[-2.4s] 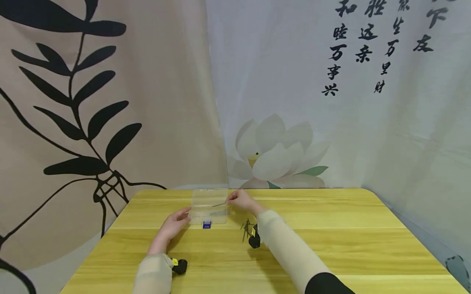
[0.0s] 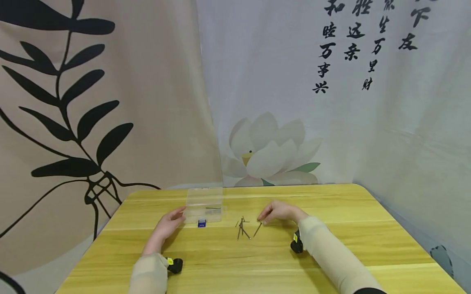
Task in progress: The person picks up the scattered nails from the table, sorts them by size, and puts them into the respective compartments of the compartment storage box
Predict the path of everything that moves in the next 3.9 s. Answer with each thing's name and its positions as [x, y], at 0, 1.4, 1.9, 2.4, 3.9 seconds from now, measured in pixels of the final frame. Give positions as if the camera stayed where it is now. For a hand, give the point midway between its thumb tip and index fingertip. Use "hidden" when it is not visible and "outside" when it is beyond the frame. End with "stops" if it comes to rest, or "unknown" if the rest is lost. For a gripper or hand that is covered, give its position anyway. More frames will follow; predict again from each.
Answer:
long dark metal nail: [258, 229] [260, 230] [255, 226] [254, 211] [250, 194]
right hand: [256, 221] [257, 223] [257, 221] [256, 208] [252, 191]

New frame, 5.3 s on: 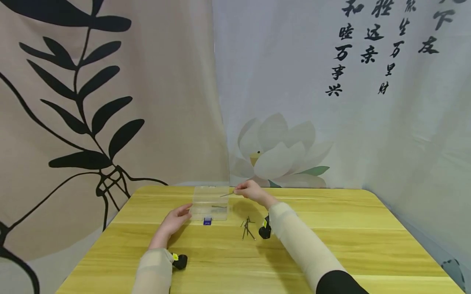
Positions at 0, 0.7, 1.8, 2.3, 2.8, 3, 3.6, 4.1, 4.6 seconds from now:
long dark metal nail: [227, 194] [221, 196] [218, 206] [218, 207] [218, 207] [218, 207] hidden hidden hidden
right hand: [230, 192] [223, 194] [219, 205] [224, 200] [239, 207] [242, 209] [243, 218] stops

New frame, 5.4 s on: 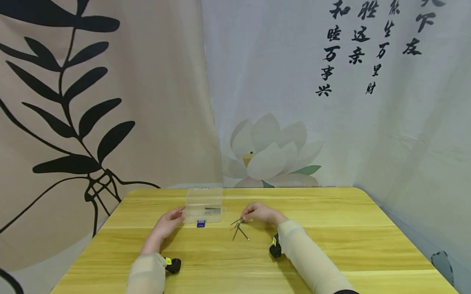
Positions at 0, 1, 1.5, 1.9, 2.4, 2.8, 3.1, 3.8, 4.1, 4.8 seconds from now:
long dark metal nail: [236, 221] [242, 194] [241, 190] [233, 189] [227, 189] [219, 190] [214, 195] [210, 203] [211, 204] [210, 208]
right hand: [238, 218] [244, 192] [242, 187] [236, 186] [228, 186] [221, 187] [217, 191] [212, 199] [213, 200] [212, 206]

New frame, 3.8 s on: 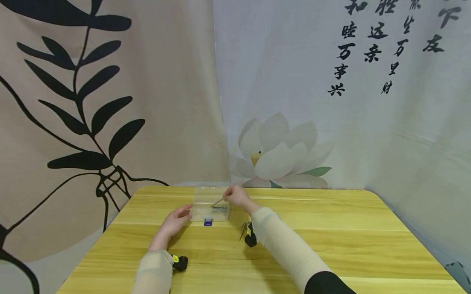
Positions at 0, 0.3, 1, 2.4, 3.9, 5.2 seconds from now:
long dark metal nail: [241, 234] [241, 234] [241, 234] [241, 234] [243, 233] [241, 221]
right hand: [220, 199] [220, 200] [220, 206] [243, 217] [241, 225] [243, 216]

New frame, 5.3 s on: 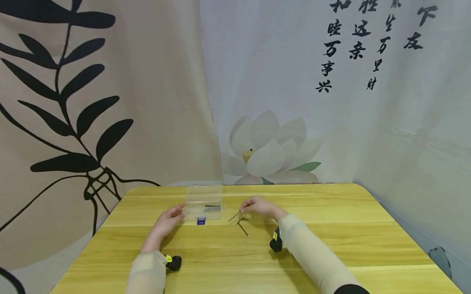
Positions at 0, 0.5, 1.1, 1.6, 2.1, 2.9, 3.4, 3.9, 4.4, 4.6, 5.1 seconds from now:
long dark metal nail: [234, 216] [235, 202] [234, 191] [234, 188] [232, 186] [215, 193] [210, 200] [208, 203] [212, 206] stops
right hand: [236, 211] [238, 197] [236, 186] [237, 183] [235, 182] [217, 189] [210, 197] [208, 201] [205, 201] [210, 199] [227, 202]

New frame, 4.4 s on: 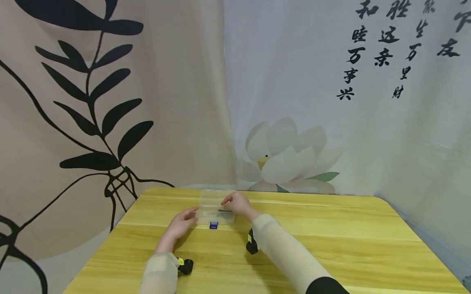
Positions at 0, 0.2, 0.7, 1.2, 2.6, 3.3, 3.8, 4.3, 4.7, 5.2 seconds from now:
right hand: [218, 205] [223, 204] [240, 208] [247, 221] [247, 231] [248, 232] [248, 234] stops

